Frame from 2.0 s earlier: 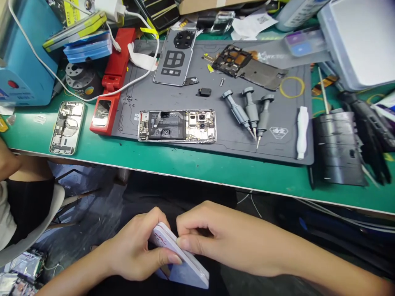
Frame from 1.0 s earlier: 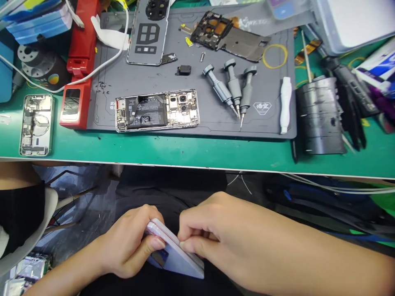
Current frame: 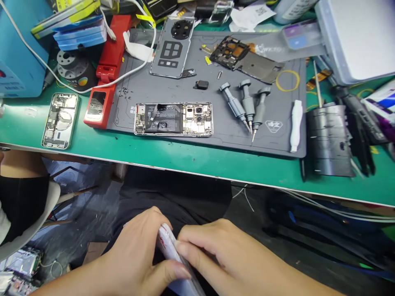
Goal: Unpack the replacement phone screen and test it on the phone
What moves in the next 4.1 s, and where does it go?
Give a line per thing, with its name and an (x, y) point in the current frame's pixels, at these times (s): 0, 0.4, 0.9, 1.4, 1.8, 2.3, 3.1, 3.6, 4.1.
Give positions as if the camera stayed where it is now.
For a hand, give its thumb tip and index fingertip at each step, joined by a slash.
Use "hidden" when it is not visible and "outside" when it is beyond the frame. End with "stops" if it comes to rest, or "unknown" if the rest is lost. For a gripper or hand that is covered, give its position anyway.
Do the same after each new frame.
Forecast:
white and red screen box: (178, 263) (168, 250) (174, 268) (154, 259) (157, 266) (155, 251) (91, 228) (84, 231) (92, 228)
left hand: (186, 270)/(170, 240) (152, 221)/(164, 217) (159, 243)/(167, 226) (140, 226)/(154, 226) (138, 223)/(155, 221) unknown
right hand: (176, 244)/(195, 274) (174, 241)/(169, 254) (168, 244)/(184, 246) (172, 293)/(171, 275) (159, 260)/(175, 269) (151, 224)/(170, 249) (26, 158)/(29, 152) (35, 165)/(30, 156) (38, 184)/(35, 186)

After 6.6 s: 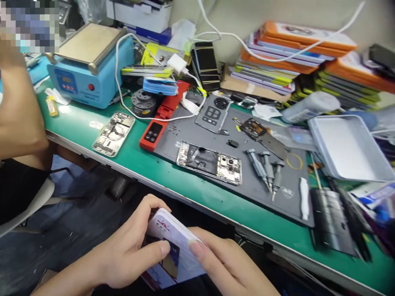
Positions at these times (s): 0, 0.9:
white and red screen box: (173, 251) outside
left hand: (169, 243)/(169, 221) outside/(224, 275)
right hand: (186, 240)/(170, 247) (222, 245)/(207, 284)

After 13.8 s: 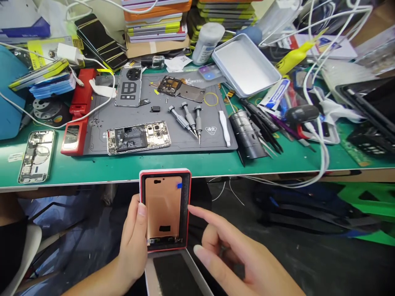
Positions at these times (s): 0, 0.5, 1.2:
white and red screen box: (169, 238) (159, 236) (163, 243)
copper-backed replacement phone screen: (164, 210) (160, 206) (162, 221)
left hand: (141, 203)/(149, 191) (139, 207)/(151, 197) (137, 209)/(151, 199)
right hand: (196, 244)/(182, 211) (174, 231)/(175, 199) (171, 221)/(176, 229)

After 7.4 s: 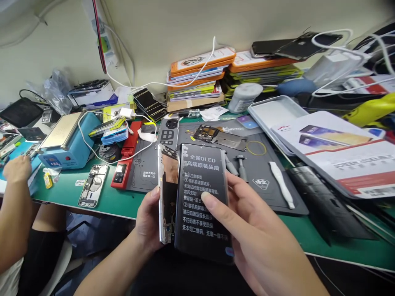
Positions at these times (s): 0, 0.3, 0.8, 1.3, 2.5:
copper-backed replacement phone screen: (204, 203) (202, 203) (202, 204) (202, 205) (184, 207)
opened phone body with black battery: (167, 194) (168, 194) (169, 195) (169, 196) (166, 208)
left hand: (163, 186)/(183, 183) (164, 188)/(183, 186) (168, 191)/(179, 190) (169, 192)/(180, 191) (167, 199)/(181, 196)
right hand: (206, 188)/(203, 172) (202, 187)/(201, 172) (201, 188)/(203, 172) (200, 191)/(202, 173) (186, 192)/(189, 178)

